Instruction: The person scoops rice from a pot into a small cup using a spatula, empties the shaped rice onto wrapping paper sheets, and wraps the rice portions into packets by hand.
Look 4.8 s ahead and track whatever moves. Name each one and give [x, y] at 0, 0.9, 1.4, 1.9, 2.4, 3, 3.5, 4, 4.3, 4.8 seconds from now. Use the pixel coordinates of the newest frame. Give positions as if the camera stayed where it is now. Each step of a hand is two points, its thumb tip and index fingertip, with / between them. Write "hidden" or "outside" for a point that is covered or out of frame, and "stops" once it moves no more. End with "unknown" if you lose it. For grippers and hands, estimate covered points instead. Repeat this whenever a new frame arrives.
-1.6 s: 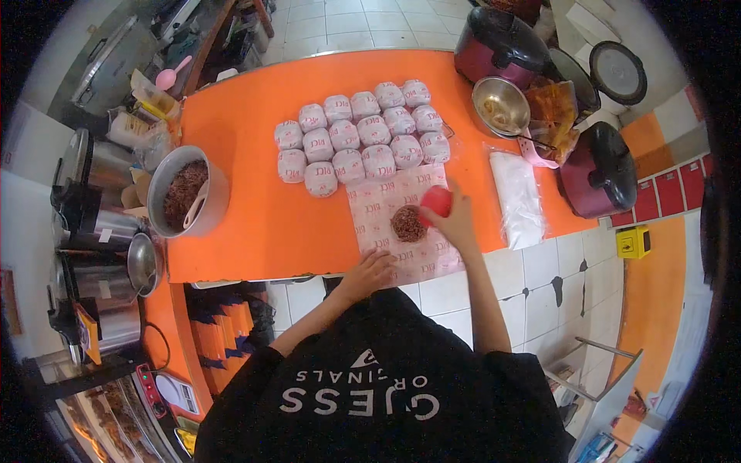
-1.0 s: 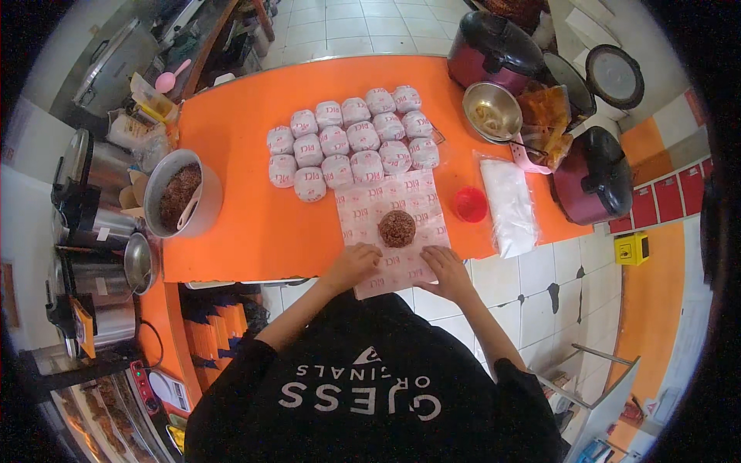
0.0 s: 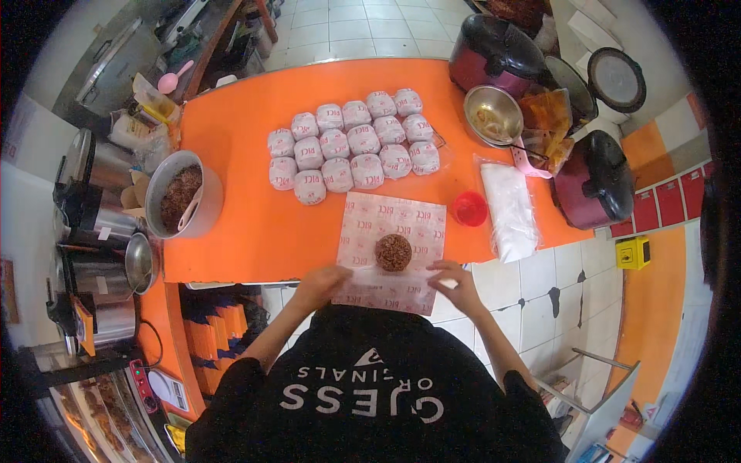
printed rice wrapping sheet: [391, 241] [394, 240] [392, 240] [393, 242] [393, 253] [391, 249] [405, 245] [386, 204] [386, 170] [411, 134]
molded red rice portion: [393, 252] [394, 237] hidden hidden hidden hidden hidden hidden hidden hidden
printed rice wrapping sheet: [384, 300] [384, 300] [384, 300] [384, 300] [384, 300] [384, 300] [384, 300] [384, 300] [360, 229] [399, 230]
left hand: [342, 279]/[346, 271] [393, 246]/[388, 216] [392, 246]/[393, 218] [386, 245]/[401, 215] [368, 263]/[376, 255] [372, 237]/[376, 232] [389, 246]/[399, 232] [363, 204]/[375, 184] [372, 233]/[378, 203] [392, 261]/[400, 232]
right hand: [433, 287]/[429, 280] [433, 232]/[441, 221] [435, 205]/[434, 188] [420, 258]/[410, 250] [417, 271]/[414, 262] [410, 246]/[412, 242] [408, 245]/[414, 238] [405, 181]/[380, 177] [403, 146]/[388, 149] [440, 128]/[447, 124]

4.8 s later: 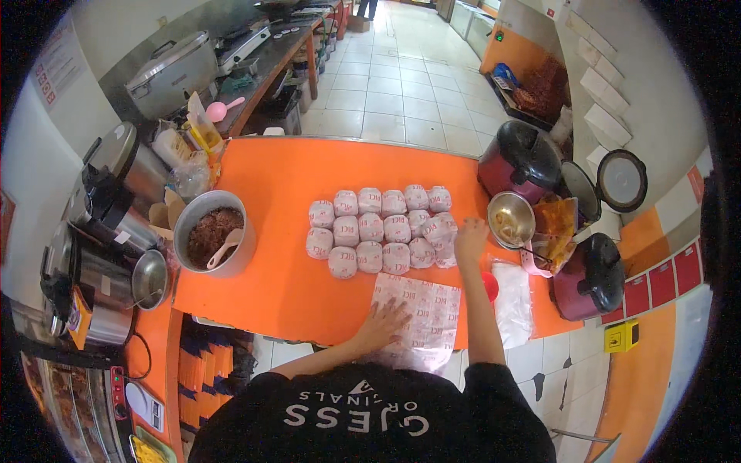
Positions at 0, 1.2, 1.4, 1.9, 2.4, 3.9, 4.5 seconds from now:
small red plastic cup: [489, 286] [175, 246] [140, 228] [172, 223] [165, 223] [167, 214] [179, 227]
pale pink rice spatula: [226, 247] [228, 235] [229, 233] [243, 237] [223, 251] [217, 252] [221, 225]
left hand: [400, 339]/[411, 315] [199, 264]/[185, 236] [164, 242]/[150, 224] [191, 235]/[168, 218] [181, 236]/[163, 224] [193, 226]/[164, 209] [193, 251]/[190, 214]
right hand: [462, 227]/[469, 224] [240, 250]/[246, 248] [224, 246]/[223, 234] [249, 230]/[258, 228] [222, 252]/[225, 248] [216, 251]/[222, 248] [221, 234]/[234, 234]

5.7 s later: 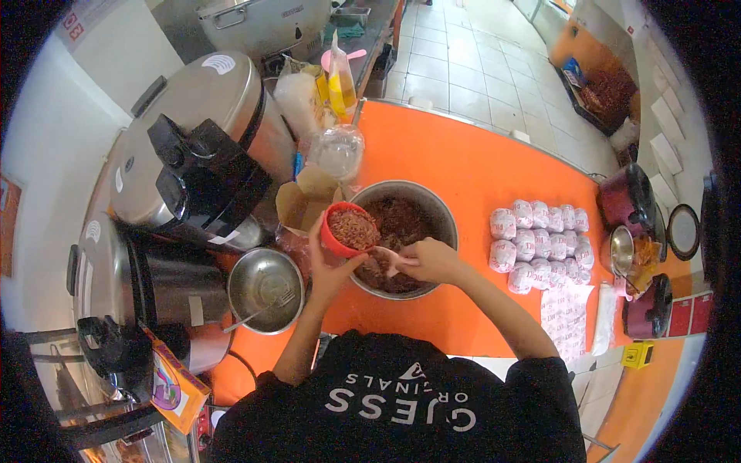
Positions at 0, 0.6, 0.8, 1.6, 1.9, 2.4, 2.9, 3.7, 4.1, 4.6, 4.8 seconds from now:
small red plastic cup: [348, 230] [407, 249] [405, 249] [402, 239] [408, 241] [404, 243] [397, 245] [367, 254] [518, 322] [607, 341] [615, 341]
pale pink rice spatula: [391, 259] [404, 234] [402, 240] [394, 241] [399, 240] [388, 237] [385, 242] [380, 219] [389, 233] [401, 249] [401, 249]
molded red rice portion: [352, 228] hidden hidden [383, 234] [386, 235] [379, 234] [365, 233] [341, 233] [421, 283] [572, 327] [571, 325]
left hand: [370, 254]/[326, 211] [402, 263]/[384, 217] [400, 261]/[379, 215] [392, 258]/[372, 205] [390, 265]/[380, 205] [390, 262]/[369, 207] [390, 262]/[367, 204] [365, 258]/[318, 215] [435, 339]/[387, 222] [553, 344]/[561, 322] [542, 334]/[554, 308]
right hand: [400, 263]/[408, 265] [423, 271]/[428, 261] [419, 278]/[424, 268] [417, 261]/[414, 289] [426, 255]/[424, 288] [415, 262]/[406, 271] [400, 269]/[410, 275] [399, 252]/[402, 251] [459, 259]/[416, 260] [590, 333]/[579, 321] [588, 326]/[584, 315]

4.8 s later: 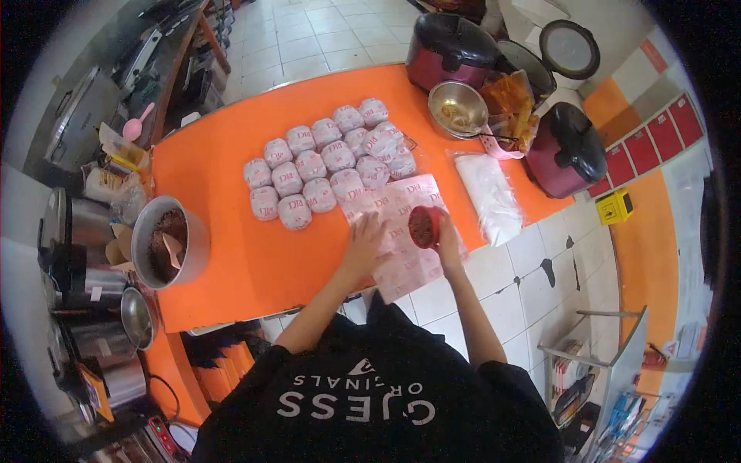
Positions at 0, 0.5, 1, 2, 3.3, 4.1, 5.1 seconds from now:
small red plastic cup: [426, 227] [401, 233] [444, 198] [444, 169] stops
printed rice wrapping sheet: [404, 237] [404, 237] [404, 237] [404, 240] [411, 243] [414, 257] [414, 252]
molded red rice portion: [421, 227] [414, 230] [406, 233] [404, 251] [404, 239] hidden hidden
left hand: [390, 254]/[382, 220] [391, 267]/[384, 235] [393, 282]/[391, 270] [370, 286]/[371, 277] [404, 249]/[395, 225] [384, 274]/[390, 266] [392, 255]/[393, 243]
right hand: [436, 218]/[432, 207] [399, 246]/[398, 213] [430, 209]/[449, 175] [454, 268]/[449, 262] [428, 200]/[426, 184] [436, 268]/[428, 261] [419, 255]/[421, 248]

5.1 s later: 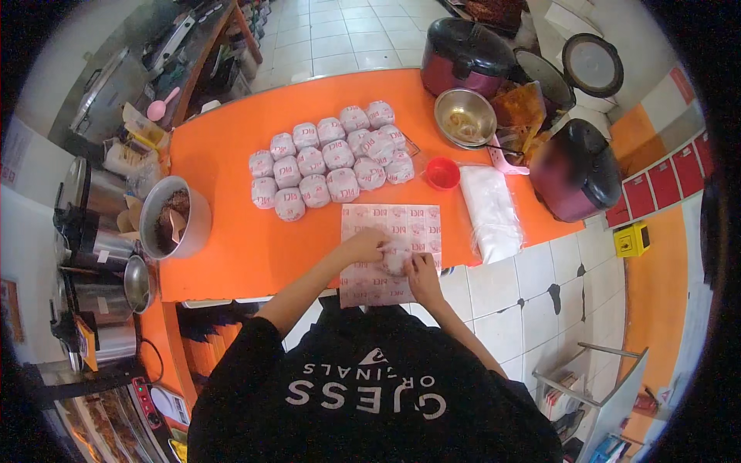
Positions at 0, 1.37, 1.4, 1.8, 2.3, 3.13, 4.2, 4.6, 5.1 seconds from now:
small red plastic cup: [442, 175] [442, 175] [442, 175] [442, 175] [442, 175] [467, 176] [117, 224] [126, 221] [115, 223]
pale pink rice spatula: [176, 225] [176, 225] [176, 225] [176, 225] [176, 225] [176, 225] [170, 200] [180, 224] [177, 220]
printed rice wrapping sheet: [396, 257] [362, 150] [368, 146] [349, 151] stops
left hand: [381, 258]/[384, 246] [383, 264]/[384, 237] [385, 265]/[387, 238] [406, 240]/[404, 218] [279, 349]/[323, 338] [74, 347]/[85, 349] [143, 227]/[123, 225] [154, 222]/[132, 223] [142, 232]/[121, 217]
right hand: [407, 262]/[412, 255] [350, 151]/[364, 143] [352, 151]/[366, 141] [353, 160]/[358, 144] [358, 163]/[362, 150] [470, 184]/[478, 188] [175, 204]/[179, 201] [181, 226]/[191, 223] [174, 217]/[187, 219]

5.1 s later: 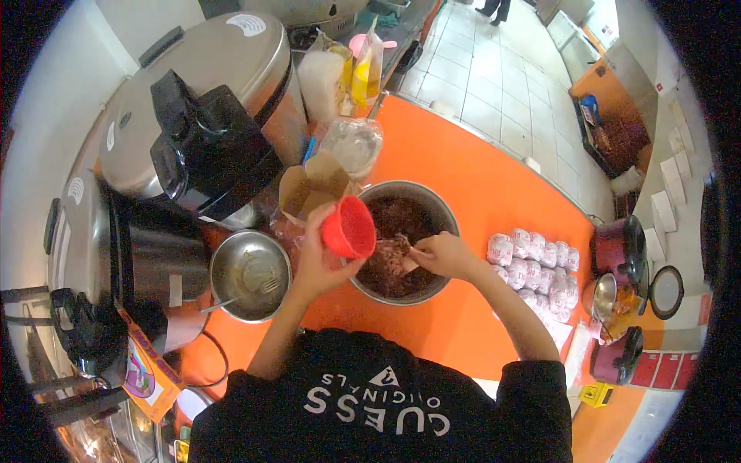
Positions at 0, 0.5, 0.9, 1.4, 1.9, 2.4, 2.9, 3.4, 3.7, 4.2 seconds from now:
small red plastic cup: [348, 228] [382, 247] [380, 223] [371, 214] [380, 247] [401, 239] [399, 248] [398, 246] [396, 246] [402, 244]
pale pink rice spatula: [410, 259] [398, 243] [414, 229] [384, 265] [433, 242] [415, 250] [427, 231] [436, 241] [407, 247] [423, 242]
left hand: [369, 257]/[329, 200] [392, 267]/[379, 220] [396, 248]/[365, 195] [390, 234]/[351, 189] [381, 267]/[378, 214] [400, 257]/[403, 204] [394, 275]/[399, 207] [392, 279]/[395, 209] [387, 276]/[397, 208] [395, 276]/[384, 198]
right hand: [410, 254]/[416, 261] [417, 267]/[424, 261] [428, 235]/[428, 230] [387, 266]/[398, 266] [434, 249]/[443, 251] [413, 279]/[425, 271] [445, 256]/[435, 271] [452, 260]/[436, 284] [423, 272]/[409, 283] [437, 257]/[419, 284]

